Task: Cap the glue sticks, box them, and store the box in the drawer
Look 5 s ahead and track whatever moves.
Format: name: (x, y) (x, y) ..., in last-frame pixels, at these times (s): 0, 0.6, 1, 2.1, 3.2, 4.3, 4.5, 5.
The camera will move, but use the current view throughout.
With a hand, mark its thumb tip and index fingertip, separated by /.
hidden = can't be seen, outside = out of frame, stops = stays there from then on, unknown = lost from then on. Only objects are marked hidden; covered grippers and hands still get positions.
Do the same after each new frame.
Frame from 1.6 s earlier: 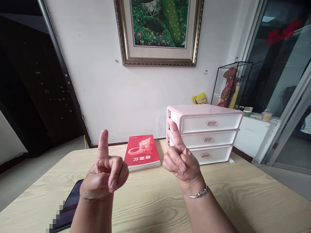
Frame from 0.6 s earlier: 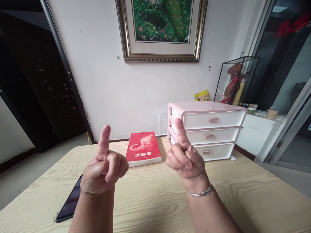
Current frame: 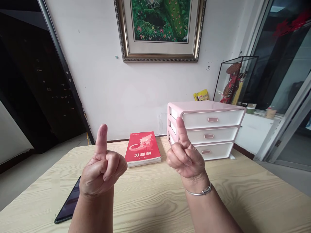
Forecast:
white bottom drawer with pink handle: (209, 151) (209, 151) (209, 151) (209, 151) (209, 151) (202, 153) (202, 153) (209, 162)
left hand: (110, 162)/(105, 126) (108, 161)/(104, 125) (111, 160)/(104, 125) (113, 159)/(108, 125) (123, 155)/(124, 128) (177, 196)/(180, 206) stops
right hand: (182, 151)/(175, 119) (177, 154)/(170, 120) (174, 156)/(168, 120) (174, 154)/(170, 120) (164, 149)/(157, 132) (206, 148)/(203, 153) (204, 148)/(203, 153) (214, 161)/(215, 165)

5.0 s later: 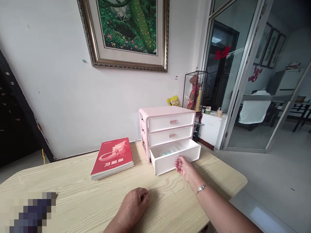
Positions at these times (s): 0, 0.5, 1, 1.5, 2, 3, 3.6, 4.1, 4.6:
white bottom drawer with pink handle: (175, 158) (179, 161) (178, 162) (178, 162) (178, 162) (178, 162) (174, 156) (170, 151) (172, 151)
clear plastic hinged box: (170, 152) (170, 152) (169, 157) (168, 156) (168, 153) (185, 199) stops
left hand: (146, 194)/(146, 204) (148, 195)/(146, 205) (146, 195)/(144, 206) (146, 196)/(146, 206) (145, 195)/(144, 205) (147, 195)/(145, 206) (147, 195)/(145, 206) (146, 195)/(145, 206) (155, 199)/(157, 193)
right hand: (177, 156)/(178, 160) (184, 160)/(185, 165) (172, 156)/(169, 150) (172, 164)/(166, 152) (173, 159)/(165, 147) (197, 221)/(178, 186) (173, 156)/(178, 157) (168, 150)/(172, 151) (187, 180)/(186, 173)

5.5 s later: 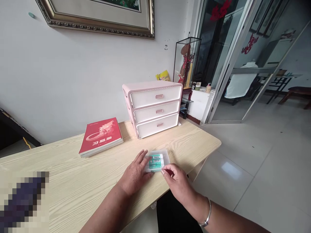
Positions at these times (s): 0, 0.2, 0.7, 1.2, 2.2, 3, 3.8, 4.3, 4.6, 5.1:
clear plastic hinged box: (157, 161) (155, 162) (152, 162) (149, 157) (150, 158) (150, 160) (150, 160) (148, 161) (147, 162) (150, 162)
green and white glue stick: (156, 157) (153, 158) (149, 158) hidden hidden (150, 155) stops
green and white glue stick: (155, 162) (153, 163) (151, 162) hidden hidden (150, 160) (148, 163) stops
left hand: (150, 172)/(152, 159) (149, 173)/(150, 161) (145, 172)/(147, 164) (143, 167)/(148, 157) (142, 165)/(147, 156) (141, 157)/(141, 152) (142, 149)/(144, 150) (141, 149)/(144, 154) (140, 150)/(143, 154) (143, 151)/(145, 156)
right hand: (163, 170)/(162, 172) (162, 173)/(160, 172) (164, 164)/(157, 157) (155, 162)/(151, 154) (154, 161)/(151, 155) (157, 152)/(154, 150) (155, 161)/(155, 157) (154, 161)/(153, 155) (156, 163)/(155, 157) (164, 161)/(161, 160)

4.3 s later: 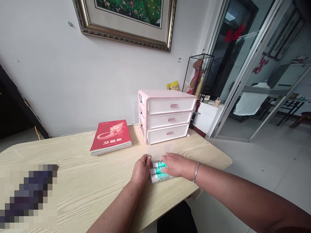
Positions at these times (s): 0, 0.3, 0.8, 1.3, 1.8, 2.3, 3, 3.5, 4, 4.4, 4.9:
clear plastic hinged box: (161, 169) (160, 170) (165, 171) (164, 172) (164, 173) (164, 173) (168, 171) stops
green and white glue stick: (159, 164) (159, 164) (159, 164) (161, 167) (162, 167) (161, 169) (164, 164) (143, 174) (144, 186) (146, 186) (142, 185)
green and white glue stick: (158, 171) (158, 171) (158, 171) (158, 171) (161, 174) (161, 175) (163, 171) (152, 184) (140, 198) (141, 200) (145, 200)
green and white glue stick: (160, 177) (160, 177) (160, 177) (160, 177) (160, 177) (160, 177) (160, 177) (161, 176) (162, 175) (163, 174) (150, 178)
left hand: (151, 156)/(152, 161) (150, 156)/(152, 161) (153, 157)/(154, 163) (153, 157)/(154, 163) (153, 158)/(154, 164) (154, 158)/(154, 164) (151, 157)/(150, 155) (149, 165)/(138, 157) (152, 176)/(148, 170) (155, 179)/(151, 173) (151, 172)/(147, 171)
right hand: (163, 170)/(162, 163) (165, 172)/(164, 165) (173, 172)/(170, 170) (170, 172)/(165, 164) (168, 174)/(167, 169) (167, 174)/(167, 167) (165, 175)/(169, 174) (146, 184)/(146, 177) unknown

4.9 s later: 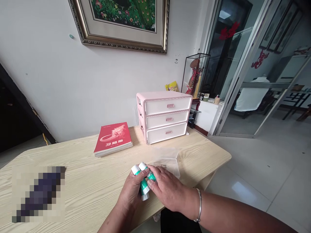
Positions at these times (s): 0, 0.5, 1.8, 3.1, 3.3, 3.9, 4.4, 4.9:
clear plastic hinged box: (166, 165) (170, 157) (170, 152) stops
green and white glue stick: (140, 180) (115, 177) (117, 159) (116, 153) (117, 155) (117, 157) (110, 161) (101, 150)
green and white glue stick: (143, 193) (113, 189) (111, 164) (101, 159) stops
green and white glue stick: (148, 173) (123, 175) (121, 169) (123, 174) stops
white glue stick cap: hidden hidden (123, 158) (126, 153) hidden hidden hidden (133, 151)
left hand: (149, 168)/(146, 168) (126, 167)/(122, 168) (125, 167)/(121, 152) (115, 161)/(117, 156) (120, 163)/(122, 159) (122, 159)/(121, 169) (118, 159)/(118, 170) (105, 155)/(107, 164)
right hand: (151, 180)/(146, 168) (170, 165)/(164, 167) (131, 159)/(126, 155) (129, 147)/(127, 151) (128, 148)/(127, 156) (129, 152)/(124, 154) (128, 155)/(123, 158) (138, 144)/(134, 143)

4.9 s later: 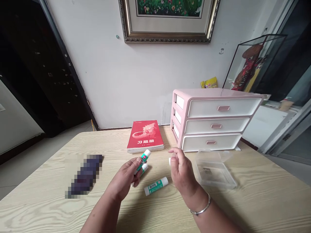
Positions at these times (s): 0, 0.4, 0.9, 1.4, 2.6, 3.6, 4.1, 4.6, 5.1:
green and white glue stick: (140, 173) (140, 173) (140, 173) (143, 172) (146, 165) (146, 158) stops
green and white glue stick: (156, 186) (156, 186) (156, 186) (156, 186) (156, 186) (160, 185) (159, 176) (157, 187) (149, 169)
white glue stick cap: (171, 161) (169, 160) (168, 166) (165, 169) stops
white glue stick cap: (145, 167) (145, 167) (145, 167) (148, 168) (172, 155) (168, 162) stops
white glue stick cap: (165, 181) (165, 181) (165, 181) (165, 181) (165, 181) (166, 183) (165, 181) (164, 178) (166, 153)
left hand: (141, 159)/(141, 169) (138, 159)/(139, 156) (141, 158)/(143, 153) (145, 173)/(143, 172) (147, 165)/(146, 164) (161, 188)/(160, 185) (161, 181)/(161, 176) (161, 175)/(159, 190) (152, 170)/(151, 168)
right hand: (177, 154)/(172, 152) (170, 157)/(168, 155) (170, 167)/(164, 162) (163, 160)/(162, 158) (175, 151)/(172, 148) (169, 154)/(169, 162) (161, 164)/(159, 170) (164, 168)/(158, 170) (167, 152)/(166, 146)

